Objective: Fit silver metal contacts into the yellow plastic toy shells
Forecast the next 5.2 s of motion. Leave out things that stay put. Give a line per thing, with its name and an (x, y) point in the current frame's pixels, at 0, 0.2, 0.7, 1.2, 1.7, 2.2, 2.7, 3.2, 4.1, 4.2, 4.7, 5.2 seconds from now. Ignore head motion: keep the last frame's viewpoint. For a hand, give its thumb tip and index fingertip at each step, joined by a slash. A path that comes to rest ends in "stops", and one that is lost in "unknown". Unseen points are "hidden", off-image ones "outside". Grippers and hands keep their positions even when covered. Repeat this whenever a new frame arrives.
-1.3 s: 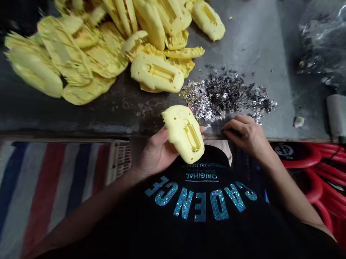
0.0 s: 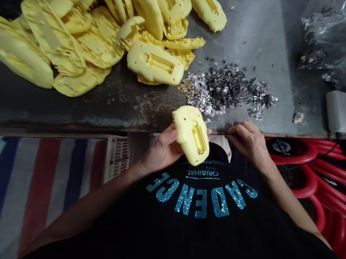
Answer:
yellow plastic toy shell: (191, 135) (192, 135) (196, 136) (196, 138) (193, 140) (196, 144) (197, 142) (199, 138) (217, 137) (218, 135) (212, 136) (212, 162)
small silver metal contact: (225, 133) (227, 133) (229, 136) (215, 133) (199, 126) (202, 128) hidden hidden hidden hidden hidden hidden
left hand: (182, 128)/(198, 111) (183, 129)/(199, 111) (181, 124)/(209, 122) (173, 124)/(208, 123) (183, 121)/(209, 125) (190, 123)/(212, 128) (183, 115)/(213, 131) (188, 125)/(211, 128) (206, 144)/(210, 136) (208, 141)/(211, 137) (206, 135)/(204, 131) (201, 143)/(223, 148)
right hand: (227, 134)/(227, 135) (227, 132)/(227, 131) (235, 137)/(239, 137) (219, 135)/(219, 135) (212, 130)/(202, 135) (205, 129)/(204, 123) unknown

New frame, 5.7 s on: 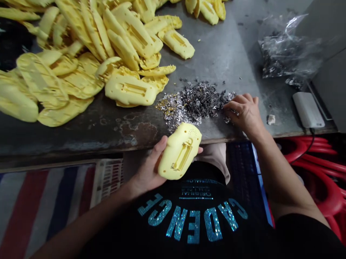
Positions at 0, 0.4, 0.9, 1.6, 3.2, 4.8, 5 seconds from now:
yellow plastic toy shell: (180, 151) (177, 146) (172, 154) (175, 159) (192, 161) hidden hidden
left hand: (165, 133)/(193, 137) (163, 129)/(192, 135) (156, 137)/(195, 137) (162, 142)/(195, 143) (193, 186)/(190, 163) unknown
right hand: (225, 110)/(223, 110) (223, 112)/(222, 112) (188, 149)/(187, 147) (189, 151)/(183, 152) (196, 160)/(201, 137) (201, 142)/(202, 137) (197, 143)/(193, 141)

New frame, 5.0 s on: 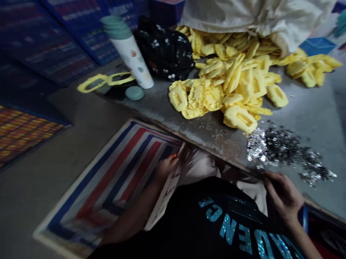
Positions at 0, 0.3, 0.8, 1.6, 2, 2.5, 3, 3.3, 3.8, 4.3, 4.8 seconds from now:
yellow plastic toy shell: (241, 119) (241, 119) (242, 116) (238, 188) (267, 181) (261, 190) (267, 199) (267, 201) (267, 200) (276, 202) (280, 205)
small silver metal contact: hidden hidden hidden hidden (310, 182) (293, 185) (287, 187) (290, 192) (285, 190) hidden hidden
right hand: (266, 179)/(265, 175) (264, 178)/(263, 175) (267, 170)/(266, 164) (302, 198)/(302, 187) (312, 185)/(309, 182) (292, 190)/(297, 189) (288, 195)/(288, 188) (291, 200)/(290, 192) (288, 200)/(288, 190) (294, 200)/(295, 197) (293, 198)/(298, 203)

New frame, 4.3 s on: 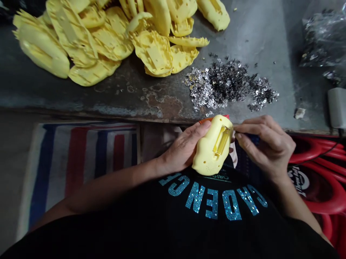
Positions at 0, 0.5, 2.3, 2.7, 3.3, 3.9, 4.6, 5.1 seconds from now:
yellow plastic toy shell: (213, 145) (217, 146) (220, 151) (178, 121) (182, 114) (201, 128) (208, 136) (208, 137)
small silver metal contact: hidden hidden hidden hidden hidden (226, 123) (214, 126) (218, 124)
left hand: (215, 119)/(222, 124) (221, 124)/(222, 130) (208, 155)/(219, 132) (176, 146)/(170, 105) (180, 122)/(189, 105) (190, 128)/(208, 123) (198, 135)/(213, 127) (197, 133)/(213, 125)
right hand: (234, 134)/(231, 131) (234, 133)/(236, 136) (226, 140)/(231, 131) (205, 130)/(203, 130) (222, 123)/(224, 126) (223, 126)/(228, 128) (215, 126)/(219, 129) (224, 126)/(218, 125)

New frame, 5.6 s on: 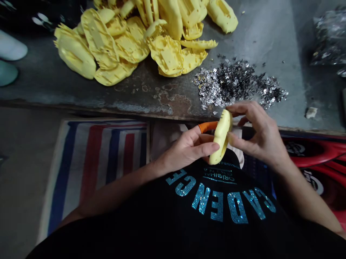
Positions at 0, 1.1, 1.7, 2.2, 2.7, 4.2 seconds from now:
yellow plastic toy shell: (221, 137) (204, 129) (202, 125) (204, 130) (208, 129) (219, 134)
small silver metal contact: hidden hidden hidden hidden (241, 112) (231, 124)
left hand: (219, 146)/(225, 127) (206, 117)/(216, 111) (202, 108)/(217, 113) (200, 115)/(218, 115) (202, 113)/(218, 117) (211, 122)/(224, 119)
right hand: (224, 135)/(224, 113) (252, 101)/(249, 99) (252, 106)/(249, 105) (249, 108)/(244, 106) (242, 113)/(241, 114) (235, 129)/(231, 122)

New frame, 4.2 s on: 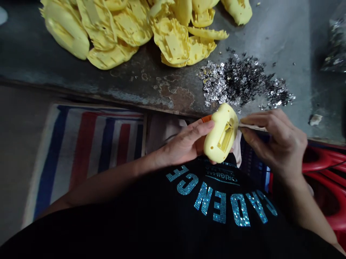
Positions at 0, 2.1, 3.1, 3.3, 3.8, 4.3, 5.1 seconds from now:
yellow plastic toy shell: (221, 133) hidden (137, 124) stops
yellow plastic toy shell: hidden (207, 136) (216, 130) (218, 128) (218, 131) (219, 135) (222, 136)
small silver metal contact: hidden hidden hidden (260, 118) (243, 117) (238, 118) (243, 121)
left hand: (217, 121)/(229, 118) (208, 129)/(214, 133) (210, 111)/(234, 120) (212, 112)/(234, 121) (215, 106)/(237, 121) (217, 110)/(240, 125) (221, 111)/(242, 124)
right hand: (240, 130)/(237, 123) (247, 134)/(247, 126) (277, 118)/(272, 117) (262, 122)/(261, 121) (246, 121)/(244, 119) (240, 125)/(236, 118) (247, 127)/(242, 118)

